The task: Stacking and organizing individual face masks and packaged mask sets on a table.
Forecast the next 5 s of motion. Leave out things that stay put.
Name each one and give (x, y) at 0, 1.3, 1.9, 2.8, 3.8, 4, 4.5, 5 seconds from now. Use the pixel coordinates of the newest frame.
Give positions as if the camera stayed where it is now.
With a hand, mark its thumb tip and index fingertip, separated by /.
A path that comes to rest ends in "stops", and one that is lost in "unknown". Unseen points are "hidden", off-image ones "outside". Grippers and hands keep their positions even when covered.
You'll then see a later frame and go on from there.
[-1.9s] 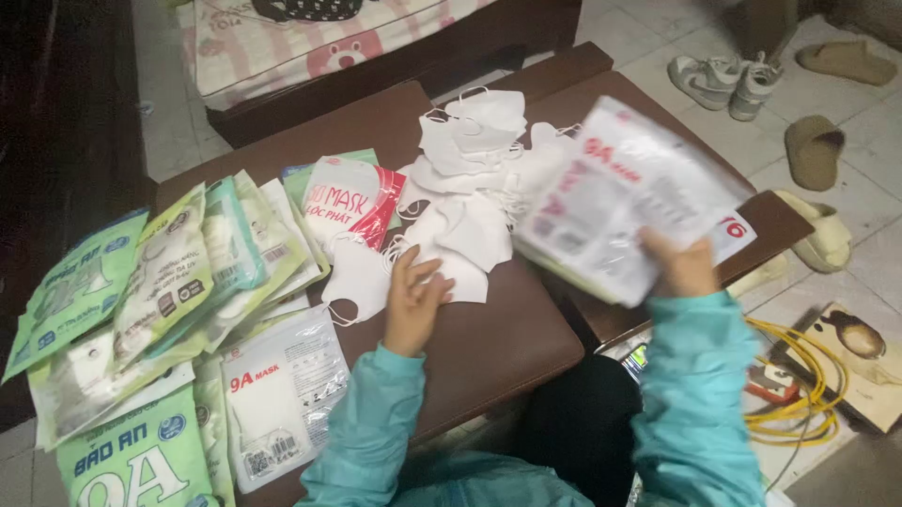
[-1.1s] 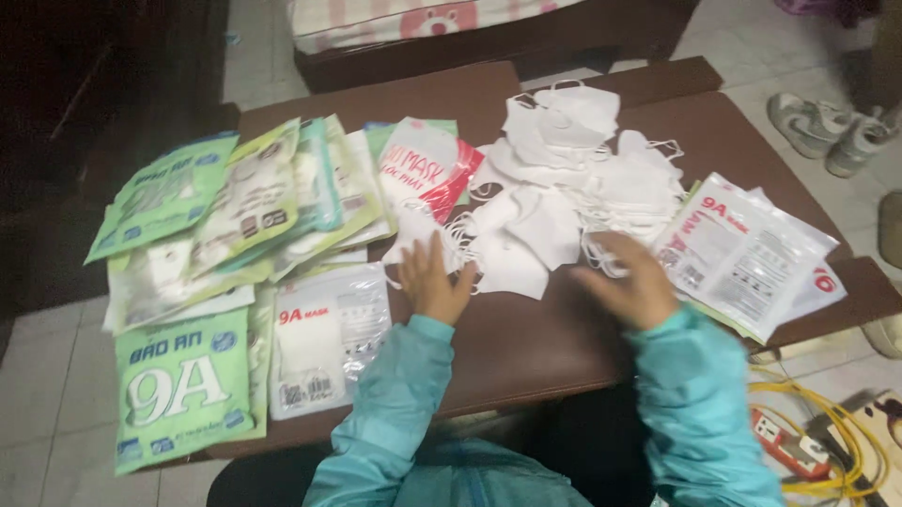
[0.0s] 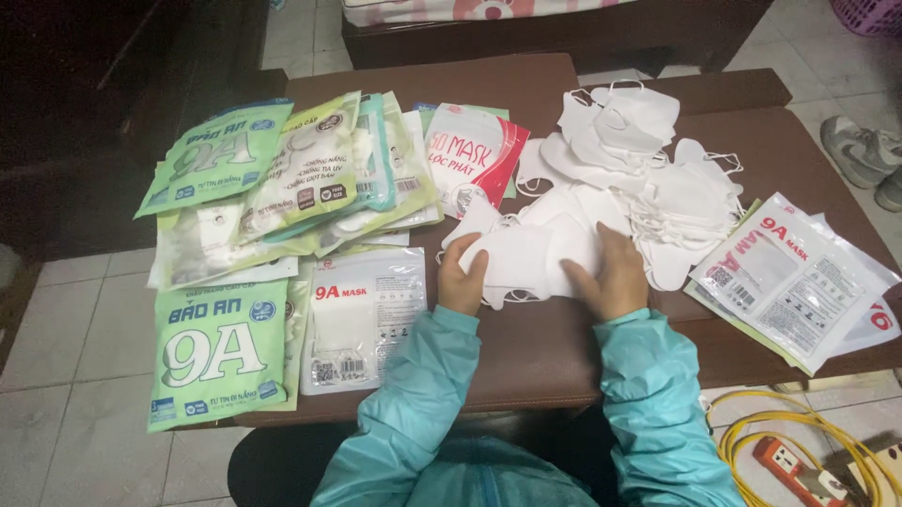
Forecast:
clear 9A mask packet: (365, 320) (365, 320) (365, 320) (390, 319) (496, 254) (508, 264) (513, 270) (513, 270)
stack of white face masks: (519, 262) (516, 259) (521, 282) (504, 350) (519, 333) (508, 345) (479, 350) (506, 384)
bunch of white face masks: (575, 218) (575, 218) (575, 218) (575, 218) (575, 218) (575, 218) (574, 213) (648, 168)
left hand: (486, 252)/(474, 236) (487, 246)/(491, 244) (492, 268)/(489, 272) (472, 338)/(468, 333) (491, 292)/(508, 291) (481, 303)/(497, 300) (446, 320)/(438, 282) (479, 345)/(482, 316)
right hand: (572, 263)/(597, 226) (649, 232)/(649, 225) (565, 245)/(562, 241) (445, 273)/(446, 268) (558, 275)/(556, 274) (600, 230)/(623, 214) (545, 227)/(582, 202) (693, 183)/(688, 144)

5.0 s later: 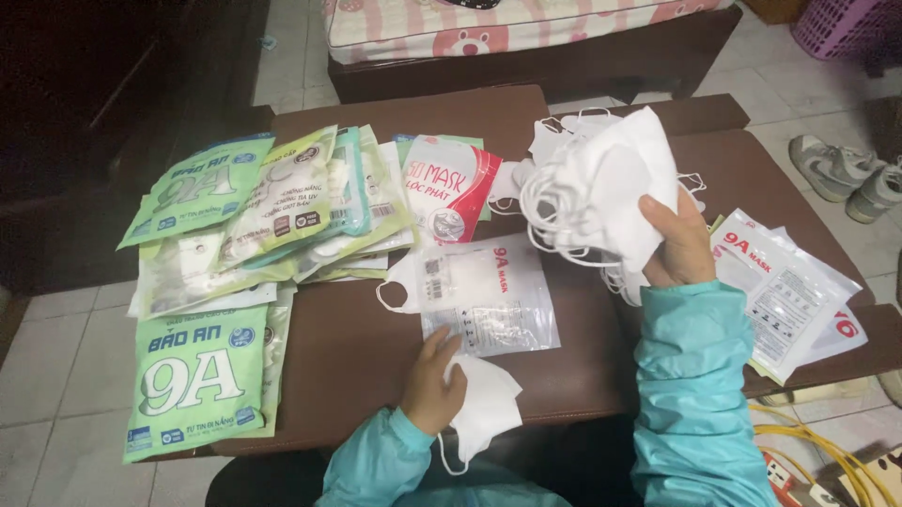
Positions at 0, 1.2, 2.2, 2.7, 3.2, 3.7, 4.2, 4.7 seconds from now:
stack of white face masks: (483, 404) (524, 375) (508, 344) (505, 328) (484, 371) (495, 390) stops
bunch of white face masks: (599, 190) (562, 238) (510, 263) stops
small bunch of white face masks: (566, 163) (566, 163) (564, 160) (550, 146) (511, 204) (501, 217) stops
left hand: (456, 366)/(459, 337) (511, 329)/(511, 306) (493, 291)/(486, 281) (490, 283)/(487, 279) (493, 324)/(488, 322) (533, 341)/(518, 297) (531, 344)/(517, 288) (526, 340)/(514, 288)
right hand: (642, 202)/(639, 166) (646, 250)/(640, 196) (548, 209)/(597, 152) (582, 168)/(579, 145) (558, 289)/(543, 240) (598, 334)/(588, 322) (587, 313)/(585, 293) (600, 302)/(598, 298)

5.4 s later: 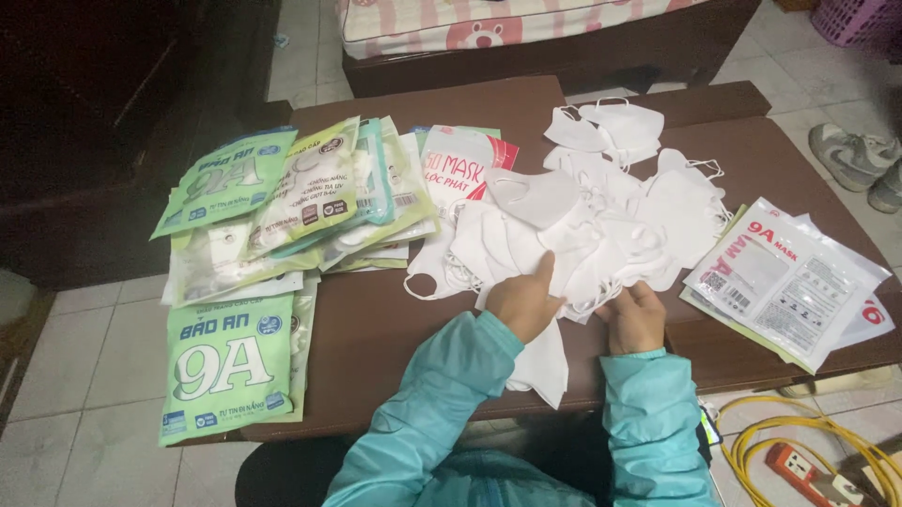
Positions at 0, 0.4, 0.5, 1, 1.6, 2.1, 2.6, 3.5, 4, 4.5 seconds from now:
clear 9A mask packet: hidden hidden hidden hidden (600, 282) (608, 287) (668, 243) (843, 226) (813, 267) (813, 267)
stack of white face masks: (537, 363) (537, 363) (537, 363) (537, 363) (537, 363) (537, 363) (537, 363) (537, 363) (555, 384) (495, 392)
bunch of white face masks: (528, 249) (539, 241) (540, 239) (551, 236) (549, 265) stops
left hand: (558, 301)/(548, 255) (546, 284)/(548, 253) (551, 287)/(528, 240) (546, 293)/(519, 248) (541, 297)/(517, 245) (507, 316)/(494, 292) (541, 333)/(528, 298) (534, 331)/(526, 304) (496, 302)/(497, 301) (480, 289)/(489, 292)
right hand: (605, 280)/(611, 269) (589, 267)/(593, 256) (589, 254)/(594, 244) (594, 241)/(605, 239) (701, 242)/(710, 238) (591, 302)/(609, 304) (676, 254)/(679, 254) (898, 307)/(901, 311) (700, 302)/(760, 296) (658, 275)/(666, 265)

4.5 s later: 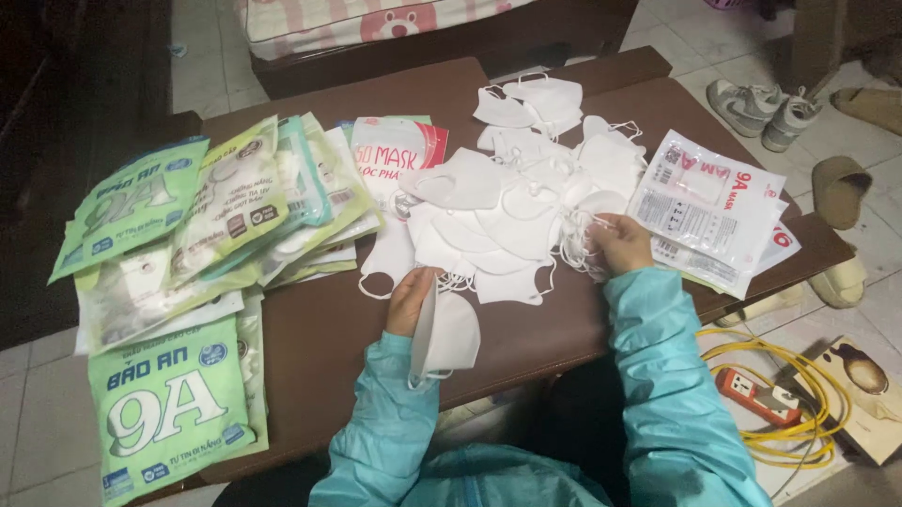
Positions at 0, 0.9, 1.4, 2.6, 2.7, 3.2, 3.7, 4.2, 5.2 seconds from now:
stack of white face masks: (445, 334) (434, 356) (443, 334) (490, 311) (486, 311) (472, 346) (421, 295) (433, 331) (461, 298)
white face mask: hidden hidden (535, 319) (535, 319) (535, 319) (539, 330) (548, 325) (456, 288) hidden
left hand: (429, 268)/(438, 271) (421, 261)/(418, 259) (406, 267)/(407, 264) (388, 282)/(395, 268) (385, 280)/(395, 271) (409, 275)/(415, 268) (410, 229)/(413, 222) (419, 219)/(452, 230) (415, 234)/(424, 226)
right hand: (589, 229)/(595, 219) (470, 265)/(458, 248) (524, 213)/(521, 203) (565, 343)/(551, 326) (573, 379)/(543, 325) (556, 344)/(555, 338) (559, 309)/(559, 290) (477, 299)/(465, 304) (564, 214)/(563, 221)

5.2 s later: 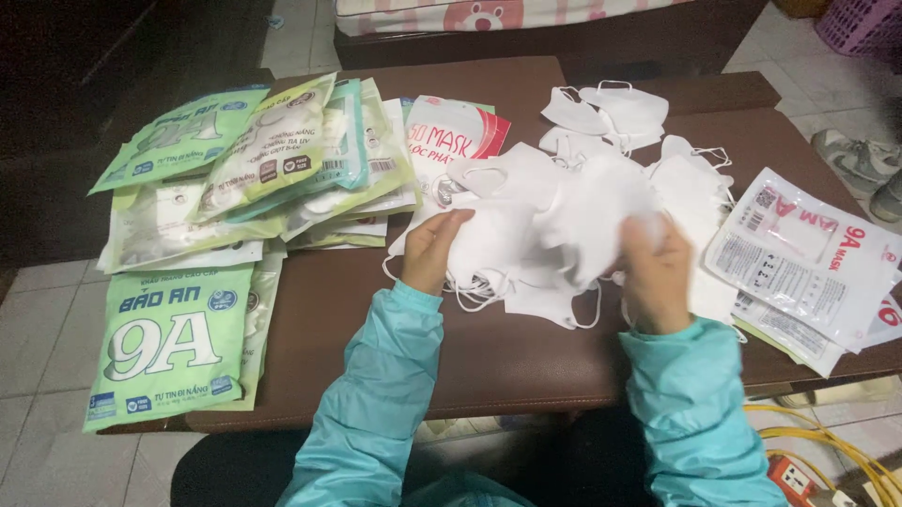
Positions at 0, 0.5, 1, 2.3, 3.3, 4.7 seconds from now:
stack of white face masks: (492, 246) (488, 232) (479, 235) (471, 258) (459, 246) (458, 239)
left hand: (459, 214)/(469, 208) (446, 215)/(422, 180) (441, 217)/(441, 200) (450, 224)/(453, 210) (423, 200)/(428, 195) (421, 200)/(423, 201)
right hand: (622, 221)/(619, 230) (552, 220)/(535, 183) (651, 157)/(653, 162) (622, 177)/(620, 172) (550, 211)/(544, 198) (559, 250)/(561, 220)

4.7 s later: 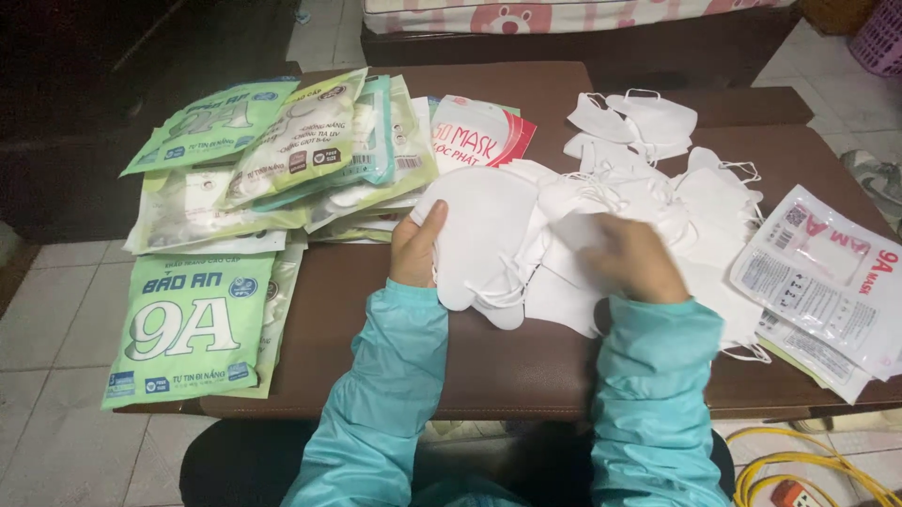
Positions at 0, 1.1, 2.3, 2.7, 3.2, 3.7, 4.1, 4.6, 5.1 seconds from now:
stack of white face masks: (482, 239) (489, 250) (435, 247) (430, 247) (461, 255) (508, 270) (505, 253) stops
bunch of white face masks: (569, 261) (569, 261) (615, 216) (660, 225) stops
left hand: (448, 198)/(449, 200) (466, 215)/(467, 204) (394, 210)/(414, 185) (389, 207)/(413, 183) (429, 215)/(439, 192) (497, 219)/(493, 214) (497, 227)/(480, 203) (486, 236)/(506, 220) (472, 219)/(480, 212)
right hand: (581, 257)/(584, 226) (578, 205)/(585, 191) (657, 201)/(684, 173) (476, 260)/(481, 220) (544, 210)/(549, 201) (580, 220)/(598, 198) (518, 225)/(528, 206) (615, 222)/(644, 194) (551, 205)/(561, 197)

